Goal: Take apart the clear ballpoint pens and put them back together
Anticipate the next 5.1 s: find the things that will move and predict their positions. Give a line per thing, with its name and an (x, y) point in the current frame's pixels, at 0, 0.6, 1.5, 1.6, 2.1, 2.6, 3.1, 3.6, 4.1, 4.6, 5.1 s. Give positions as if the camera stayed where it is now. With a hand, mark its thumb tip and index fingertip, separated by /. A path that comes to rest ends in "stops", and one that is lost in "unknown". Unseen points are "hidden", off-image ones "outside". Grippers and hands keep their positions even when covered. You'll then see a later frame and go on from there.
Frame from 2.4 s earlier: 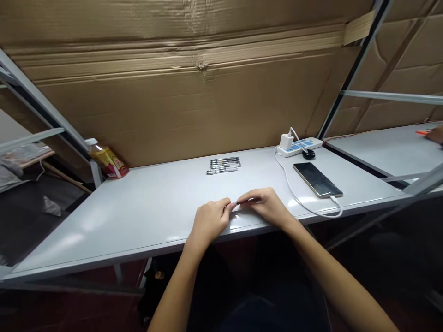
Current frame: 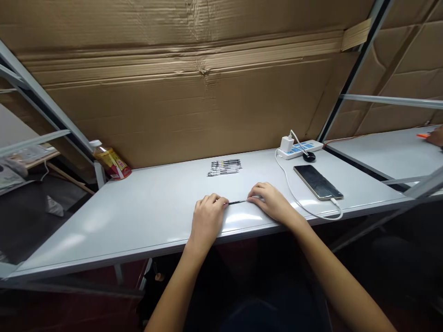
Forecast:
clear pen barrel with black clip: (223, 204) (209, 208) (199, 211) stops
gray pen grip section: (258, 196) (264, 193) (269, 193) hidden hidden hidden (278, 191) (278, 191) (278, 191) (273, 191) (257, 200)
left hand: (222, 205)/(228, 207) (223, 204)/(225, 207) (202, 199)/(189, 171) (224, 199)/(211, 174) (224, 208)/(233, 211) (227, 212)/(236, 213) (226, 212)/(236, 214) (230, 212)/(235, 214) (230, 214)/(246, 204) (226, 212)/(238, 204) (232, 213)/(238, 206)
right hand: (248, 197)/(248, 202) (254, 195)/(252, 193) (255, 198)/(253, 182) (255, 197)/(248, 186) (257, 196)/(249, 194) (255, 202)/(250, 205) (254, 203)/(245, 201) (249, 203)/(244, 204) (245, 202)/(245, 200) (268, 191)/(266, 193) (255, 203)/(250, 203)

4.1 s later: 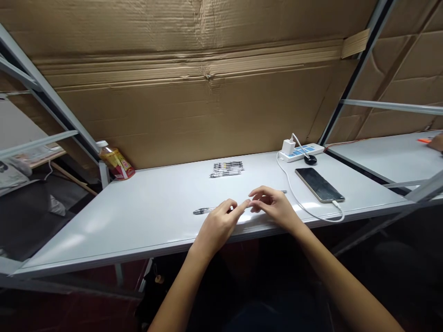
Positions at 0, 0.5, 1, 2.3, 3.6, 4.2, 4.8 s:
gray pen grip section: (283, 192) (276, 192) (262, 200) (258, 203) (258, 200) (261, 198) (247, 208)
left hand: (234, 213)/(250, 204) (230, 212)/(242, 204) (236, 213)/(241, 206) (235, 213)/(242, 207) (237, 211)/(238, 211) (237, 211)/(238, 211) (236, 216)/(243, 209)
right hand: (250, 202)/(249, 200) (271, 192)/(269, 194) (259, 203)/(254, 204) (255, 206)/(250, 207) (255, 205)/(250, 194) (257, 203)/(252, 192) (245, 212)/(241, 205)

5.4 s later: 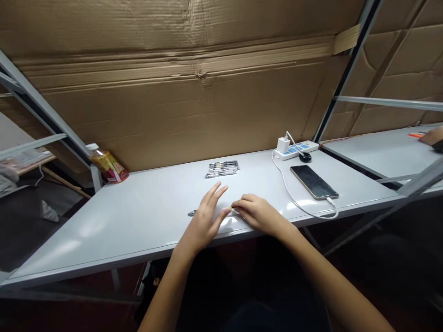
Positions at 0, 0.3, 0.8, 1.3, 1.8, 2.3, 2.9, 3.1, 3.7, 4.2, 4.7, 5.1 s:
clear pen barrel with black clip: (194, 213) (204, 211) (218, 208) (220, 211) (225, 213) (222, 209) (224, 208) (226, 209) (227, 208) (229, 210) (229, 209) (221, 155)
left hand: (227, 210)/(228, 190) (211, 208)/(215, 210) (220, 206)/(224, 207) (226, 211)/(229, 213) (235, 214)/(235, 213) (231, 207)/(229, 205) (230, 206)/(229, 211) (231, 208)/(229, 211) (229, 208)/(228, 212) (231, 211)/(229, 214) (225, 214)/(230, 204) (220, 211)/(217, 194)
right hand: (236, 211)/(231, 211) (237, 206)/(232, 207) (239, 208)/(233, 208) (239, 211)/(232, 213) (236, 215)/(234, 213) (240, 210)/(232, 200) (240, 204)/(238, 202) (241, 201)/(240, 211) (240, 207)/(236, 206) (241, 209)/(236, 213) (234, 210)/(227, 205) (228, 160)/(221, 158)

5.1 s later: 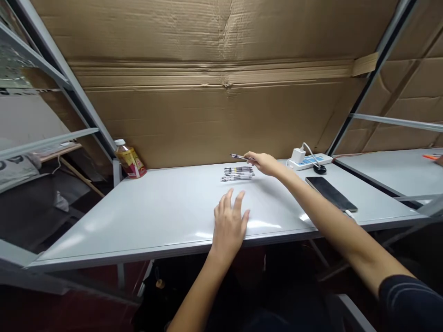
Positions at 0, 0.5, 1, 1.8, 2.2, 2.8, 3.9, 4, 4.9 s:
clear pen barrel with black clip: (242, 158) (235, 164) (234, 163) (235, 172) stops
clear ballpoint pen barrel: (237, 179) (237, 179) (237, 179) (237, 179) (237, 179) (237, 179) (231, 194) stops
clear pen grip section: hidden hidden hidden hidden hidden (246, 183) (237, 184) stops
left hand: (245, 210)/(244, 193) (246, 214)/(246, 207) (246, 214)/(246, 210) (249, 204)/(240, 185) (241, 197)/(235, 175) (233, 195)/(230, 170) (230, 186)/(228, 194) (231, 186)/(228, 195) (232, 186)/(231, 193)
right hand: (250, 163)/(243, 160) (236, 164)/(236, 163) (235, 164)/(235, 163) (233, 170)/(233, 174) (234, 176)/(231, 170) (248, 171)/(247, 173) (238, 183)/(241, 189) stops

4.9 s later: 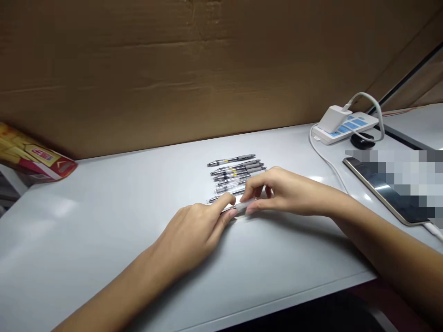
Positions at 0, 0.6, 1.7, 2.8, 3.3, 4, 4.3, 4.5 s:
clear ballpoint pen barrel: (227, 211) (220, 212) hidden hidden (187, 222) hidden hidden hidden
clear pen grip section: (245, 206) (267, 207) (277, 192) hidden (287, 196) hidden hidden hidden
left hand: (231, 212)/(229, 216) (219, 213)/(209, 226) (209, 204)/(205, 200) (216, 212)/(212, 215) (195, 184)/(196, 190) (221, 204)/(221, 209) (222, 214)/(222, 212) (218, 210)/(219, 212)
right hand: (246, 213)/(247, 211) (267, 214)/(257, 209) (276, 192)/(275, 190) (265, 193)/(267, 198) (277, 149)/(271, 159) (266, 199)/(257, 201) (267, 200)/(260, 205) (264, 201)/(260, 207)

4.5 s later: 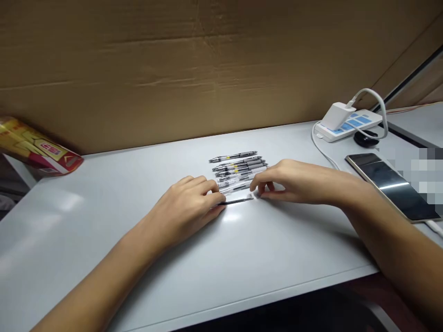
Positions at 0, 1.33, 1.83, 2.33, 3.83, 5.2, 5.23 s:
clear pen grip section: hidden hidden hidden (269, 194) (257, 198) (252, 197) (251, 198)
thin black ink refill: (232, 202) (232, 198) (237, 195) hidden (245, 197) (238, 200) (238, 201)
left hand: (219, 202)/(220, 205) (222, 201)/(220, 208) (207, 206)/(244, 196) unknown
right hand: (265, 194)/(260, 200) (251, 194)/(248, 196) (253, 194)/(251, 189) (271, 201)/(271, 201) (261, 202)/(258, 202) (246, 208)/(241, 204) (243, 208)/(238, 205)

